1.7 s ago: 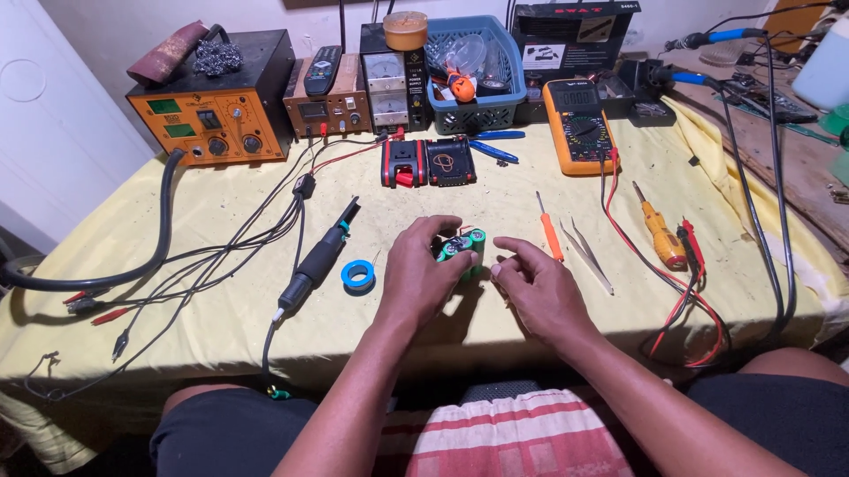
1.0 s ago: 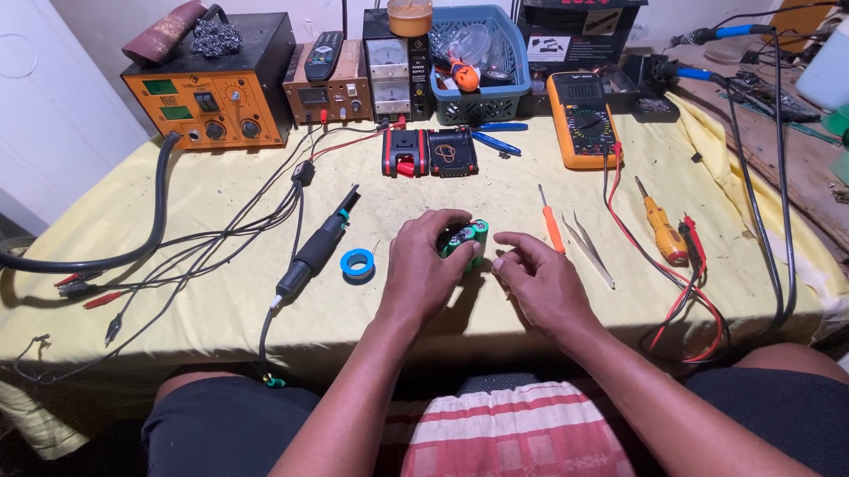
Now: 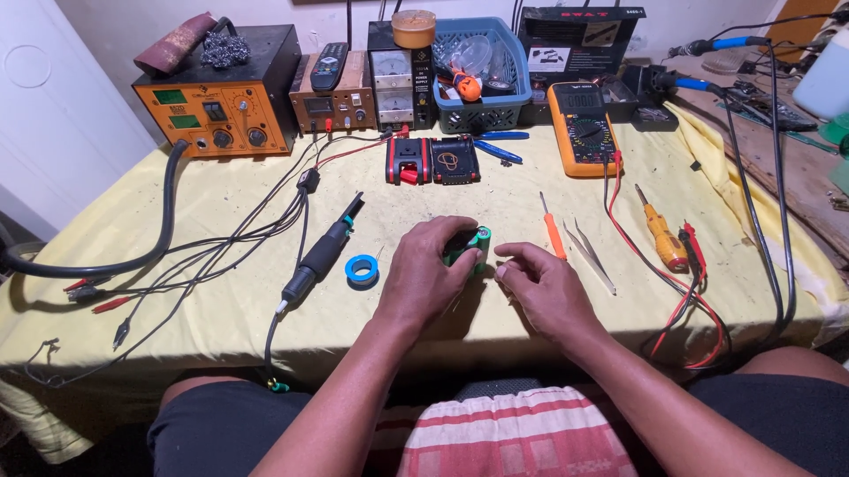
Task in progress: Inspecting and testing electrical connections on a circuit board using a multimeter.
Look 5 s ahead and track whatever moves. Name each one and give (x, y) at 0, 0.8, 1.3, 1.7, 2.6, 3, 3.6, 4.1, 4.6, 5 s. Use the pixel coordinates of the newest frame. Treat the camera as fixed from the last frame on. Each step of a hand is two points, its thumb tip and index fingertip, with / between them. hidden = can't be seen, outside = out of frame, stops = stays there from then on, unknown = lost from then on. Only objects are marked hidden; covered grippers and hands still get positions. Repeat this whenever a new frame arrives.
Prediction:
battery pack with green circuit board: (467, 246) (468, 246) (455, 253) (464, 254) (458, 268) (460, 269) (459, 269) (471, 262) stops
left hand: (475, 253)/(476, 224) (477, 255)/(480, 224) (465, 273)/(433, 230) (453, 278)/(450, 235) (436, 291)/(437, 248) (435, 296)/(436, 249) (435, 303)/(434, 249) (439, 258)/(445, 223) (439, 243)/(462, 217) (424, 243)/(435, 216)
right hand: (504, 273)/(491, 254) (500, 269)/(492, 255) (497, 271)/(491, 255) (492, 262)/(483, 245) (507, 278)/(495, 261) (504, 278)/(495, 261) (501, 279)/(497, 259) (491, 279)/(502, 257) (480, 285)/(496, 266) (486, 284)/(500, 265)

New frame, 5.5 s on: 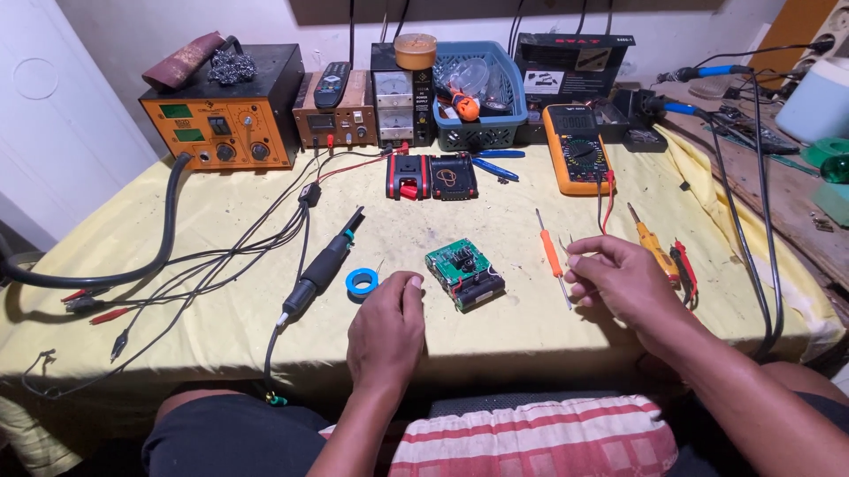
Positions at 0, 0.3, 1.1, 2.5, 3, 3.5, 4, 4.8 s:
red multimeter probe: (686, 264) (686, 264) (714, 235) (548, 263) (542, 272) (538, 274) (547, 279) (540, 283)
black multimeter probe: (679, 268) (679, 268) (707, 241) (456, 295) (423, 313) (424, 315) (424, 314) (427, 320)
left hand: (412, 283)/(424, 284) (419, 290)/(426, 296) (418, 291)/(426, 295) (452, 301)/(450, 289) (449, 294)/(447, 297) (455, 295)/(456, 291) (456, 299)/(457, 293) (457, 306)/(458, 307)
right hand: (571, 264)/(567, 255) (696, 272)/(693, 290) (704, 266)/(709, 256) (575, 260)/(560, 253) (552, 273)/(559, 273) (538, 272)/(526, 263) (549, 266)/(530, 273) (539, 270)/(522, 278)

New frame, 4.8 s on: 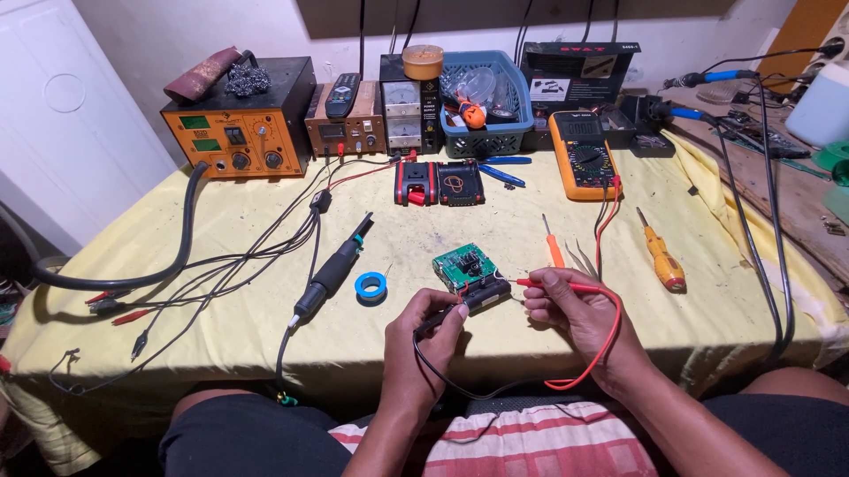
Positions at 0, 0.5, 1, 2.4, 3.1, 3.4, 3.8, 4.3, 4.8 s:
right hand: (545, 272)/(528, 280) (537, 273)/(524, 281) (540, 274)/(525, 280) (536, 274)/(521, 278) (536, 274)/(522, 279) (527, 295)/(525, 282) (556, 267)/(529, 270) (530, 288)/(531, 274) (513, 290)/(511, 275)

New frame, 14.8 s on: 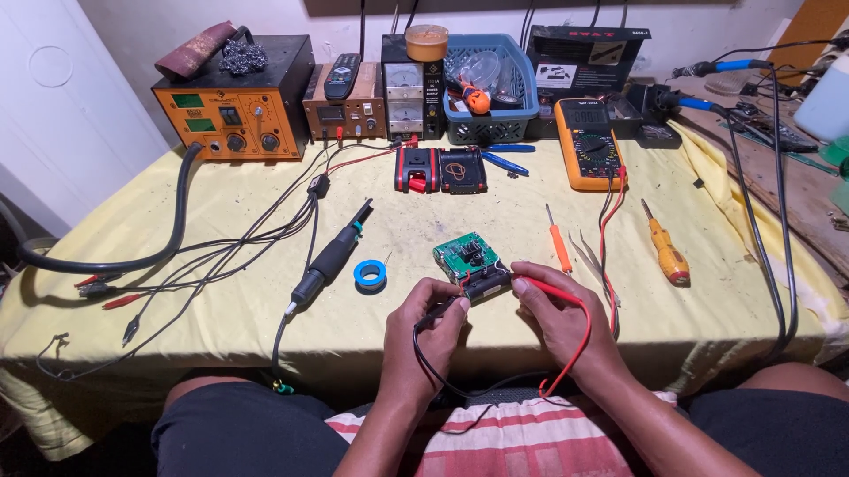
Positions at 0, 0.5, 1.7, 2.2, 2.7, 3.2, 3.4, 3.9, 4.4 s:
red multimeter probe: (545, 288) (545, 288) (545, 289) (534, 304) (528, 306) stops
right hand: (516, 282)/(508, 268) (516, 283)/(508, 269) (517, 285)/(510, 269) (506, 303)/(496, 284) (501, 306)/(494, 289) stops

